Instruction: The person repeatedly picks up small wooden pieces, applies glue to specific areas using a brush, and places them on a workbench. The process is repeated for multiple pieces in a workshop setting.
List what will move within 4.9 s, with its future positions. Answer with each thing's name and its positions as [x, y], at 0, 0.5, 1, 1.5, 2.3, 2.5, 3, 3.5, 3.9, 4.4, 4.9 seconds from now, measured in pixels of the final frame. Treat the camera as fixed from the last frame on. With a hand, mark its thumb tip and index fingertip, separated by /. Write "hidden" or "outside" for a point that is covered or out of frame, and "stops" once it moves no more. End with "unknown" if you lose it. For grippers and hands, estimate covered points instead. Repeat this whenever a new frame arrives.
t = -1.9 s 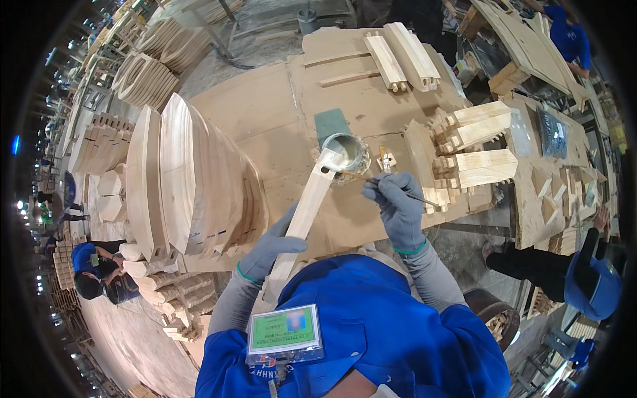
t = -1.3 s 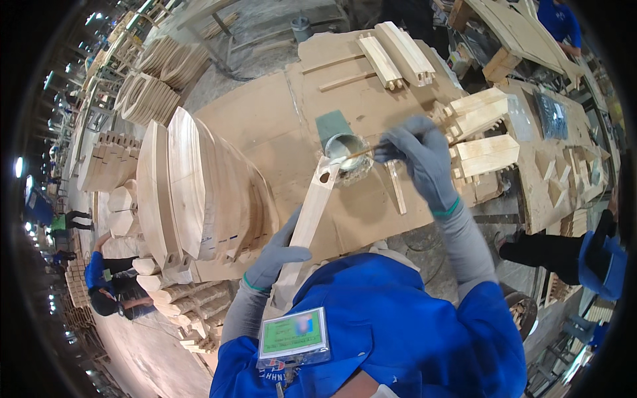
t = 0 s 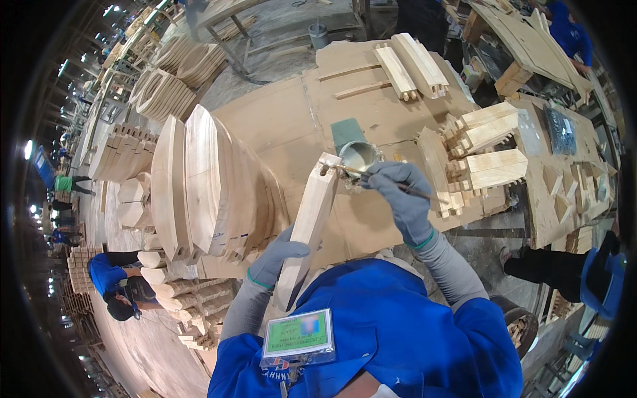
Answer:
thin wooden-handled glue brush: [380, 180] [397, 181] [388, 158] [397, 160] [370, 214] [370, 233] [377, 225] [358, 208] [365, 216] [383, 207] [366, 223]
curved wooden piece with mortise holes: [309, 224] [311, 225] [290, 228] [297, 212] [326, 200] [320, 203] [316, 203] [324, 193] [321, 185] [311, 179] [303, 186]
left hand: [304, 248]/[314, 225] [306, 251]/[315, 222] [282, 215]/[302, 219] [285, 189]/[306, 187] [317, 186]/[322, 171] [313, 194]/[314, 174] [296, 184]/[314, 173] [299, 173]/[326, 169] [296, 164]/[313, 164] [283, 153]/[304, 155] [272, 168]/[294, 153]
right hand: [376, 183]/[379, 180] [382, 183]/[387, 179] [383, 159]/[383, 158] [401, 157]/[397, 158] [376, 214]/[385, 211] [375, 237]/[382, 228] [382, 227]/[386, 219] [333, 226]/[336, 218] [344, 226]/[346, 221] [387, 208]/[393, 203] [374, 232]/[385, 230]

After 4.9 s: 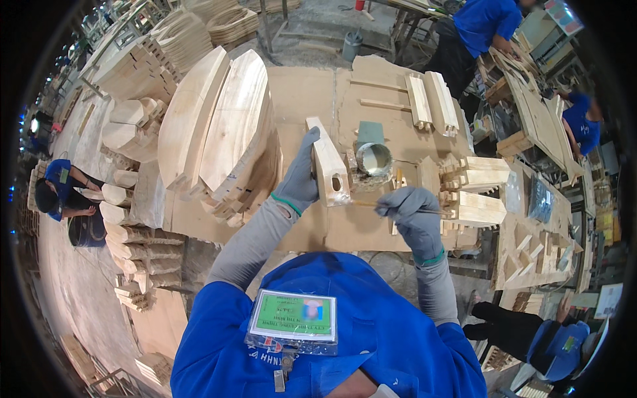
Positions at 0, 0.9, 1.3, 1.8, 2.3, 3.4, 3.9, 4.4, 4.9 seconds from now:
thin wooden-handled glue brush: [390, 207] [413, 103] [410, 120] [406, 141] [400, 163] [410, 188] [410, 196] [413, 174] [417, 143]
curved wooden piece with mortise holes: [328, 162] [397, 105] [403, 87] [407, 93] stops
curved wooden piece with mortise holes: [191, 115] [191, 115] [191, 115] [180, 118] [242, 174] [322, 208] [322, 208] [327, 205] [318, 210]
left hand: [312, 133]/[330, 130] [364, 105]/[351, 92] [273, 124]/[267, 102] [197, 115]/[166, 97] [233, 212]/[241, 180] [327, 219]/[329, 196] [325, 223]/[328, 196] [325, 228]/[329, 195] [322, 231]/[321, 194]
right hand: [394, 217]/[406, 218] [397, 101]/[397, 91] [397, 91]/[410, 80] [418, 92]/[418, 79] [395, 165]/[398, 163] [408, 184]/[409, 185] [409, 194]/[411, 191] [418, 176]/[419, 174] [398, 156]/[403, 156]

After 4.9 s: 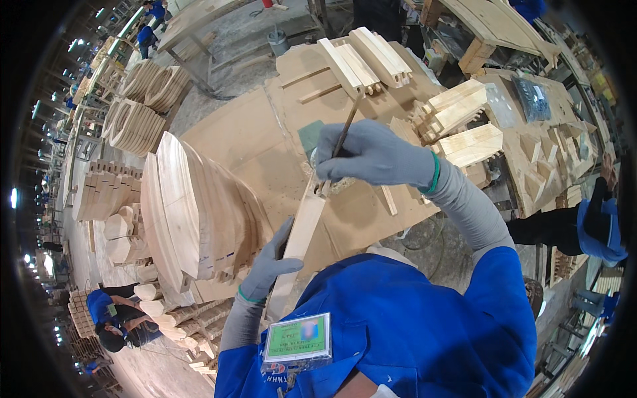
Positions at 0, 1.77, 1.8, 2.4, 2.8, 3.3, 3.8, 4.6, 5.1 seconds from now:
thin wooden-handled glue brush: [339, 142] [369, 155] [370, 159] [352, 199] [356, 201] [333, 199] [334, 203] [349, 209] [364, 132]
curved wooden piece with mortise holes: [300, 239] [285, 206] [287, 208] [301, 199] [299, 200] [304, 193] [293, 188] [286, 187] [282, 174]
left hand: [302, 265]/[294, 223] [270, 188]/[284, 186] [271, 187]/[286, 186] [281, 176]/[306, 167] [278, 177]/[304, 169] [278, 177]/[300, 174] [265, 175]/[278, 178] [254, 168]/[280, 166] [256, 154]/[270, 150]
right hand: [323, 171]/[332, 164] [370, 160]/[364, 160] [370, 162]/[365, 162] [348, 198]/[354, 195] [357, 206]/[364, 199] [313, 220]/[316, 212] [309, 219]/[313, 213] [345, 218]/[352, 212] [354, 137]/[341, 129]

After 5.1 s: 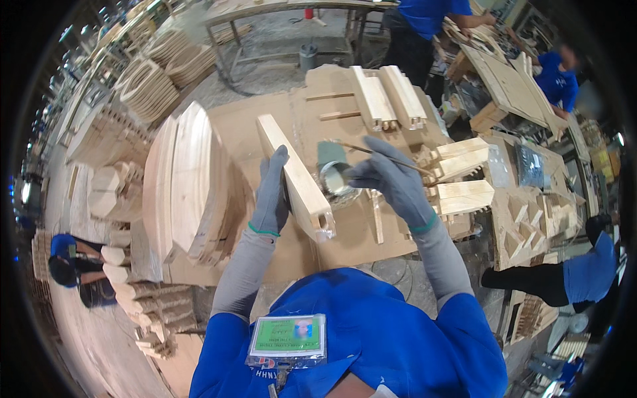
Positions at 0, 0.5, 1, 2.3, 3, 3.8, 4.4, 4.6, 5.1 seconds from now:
thin wooden-handled glue brush: [386, 159] [360, 85] [370, 74] hidden [333, 202] [378, 196] hidden hidden hidden
curved wooden piece with mortise holes: [296, 177] [352, 99] [367, 86] [356, 97] stops
pair of short wooden pieces with tenons: hidden hidden hidden [329, 192] [273, 205] [336, 208] [333, 215] [332, 224] [320, 190]
left hand: [281, 151]/[290, 152] [310, 111]/[289, 106] [273, 178]/[257, 168] [290, 160]/[330, 154] [246, 184]/[272, 174] [337, 240]/[340, 202] [339, 245]/[337, 202] [342, 240]/[324, 179] [333, 228]/[290, 189]
right hand: [377, 161]/[367, 151] [345, 99]/[354, 79] [360, 85]/[361, 80] [333, 175]/[367, 128] [304, 230]/[313, 190] [341, 196]/[335, 159] [341, 197]/[335, 161] [347, 190]/[340, 150] [328, 184]/[325, 156]

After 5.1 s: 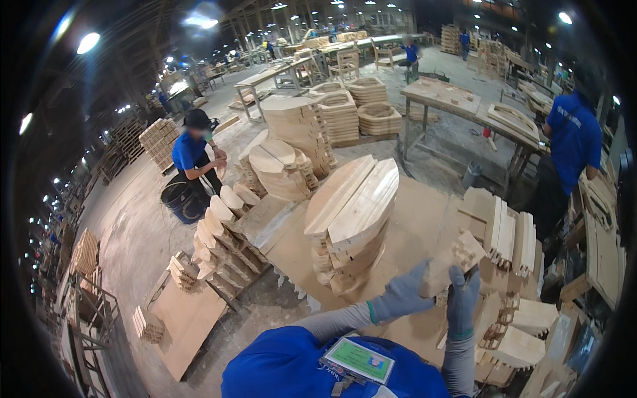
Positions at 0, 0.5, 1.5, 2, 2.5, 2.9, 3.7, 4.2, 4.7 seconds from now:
thin wooden-handled glue brush: hidden [472, 291] [461, 309] [472, 297] [460, 302] [469, 313] [466, 316] [477, 301] [504, 286]
pair of short wooden pieces with tenons: [448, 269] [391, 273] [396, 276] [412, 280] [425, 286] [424, 282] [424, 285] [427, 289] [438, 295]
left hand: [436, 300]/[428, 258] [379, 303]/[376, 264] [380, 303]/[379, 265] [395, 304]/[395, 269] [404, 312]/[406, 272] [404, 309]/[405, 270] [405, 311]/[409, 270] [405, 312]/[412, 272] [419, 299]/[438, 277]
right hand: [458, 265]/[464, 249] [482, 292]/[481, 291] [460, 302]/[459, 305] [474, 304]/[476, 301] [456, 306]/[461, 303] [463, 318]/[469, 317] [468, 317]/[470, 318] [487, 305]/[486, 307] [507, 297]/[505, 284]

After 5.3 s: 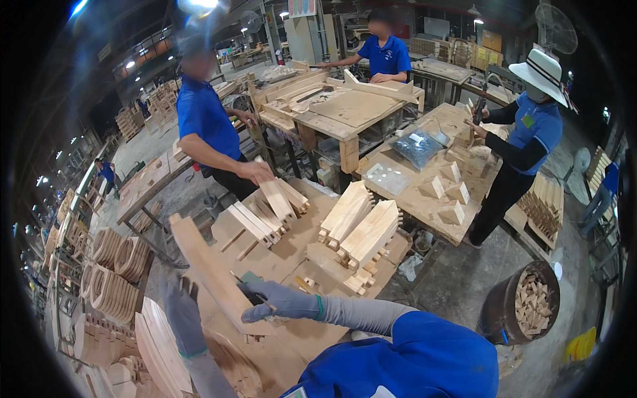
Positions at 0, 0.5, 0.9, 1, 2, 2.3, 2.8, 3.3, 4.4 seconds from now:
thin wooden-handled glue brush: [249, 289] [275, 275] [283, 281] [285, 283] [283, 285] [281, 285] [293, 286] [291, 294] [280, 287]
pair of short wooden pieces with tenons: [219, 277] [201, 327] [244, 355] [248, 358] [258, 353] [257, 356] [256, 358] [269, 353] [257, 362]
left hand: [170, 284]/[168, 270] [218, 327]/[195, 314] [261, 362]/[229, 351] [265, 366]/[232, 353] [275, 356]/[250, 332] [276, 358]/[250, 334] [275, 360]/[248, 335] [283, 371]/[265, 349] [253, 378]/[274, 346]
right hand: [245, 319]/[233, 291] [283, 269]/[270, 270] [283, 285]/[284, 283] [282, 287]/[282, 285] [277, 276]/[284, 275] [278, 282]/[281, 279] [292, 285]/[292, 280] [294, 294]/[294, 283] [279, 296]/[282, 287]

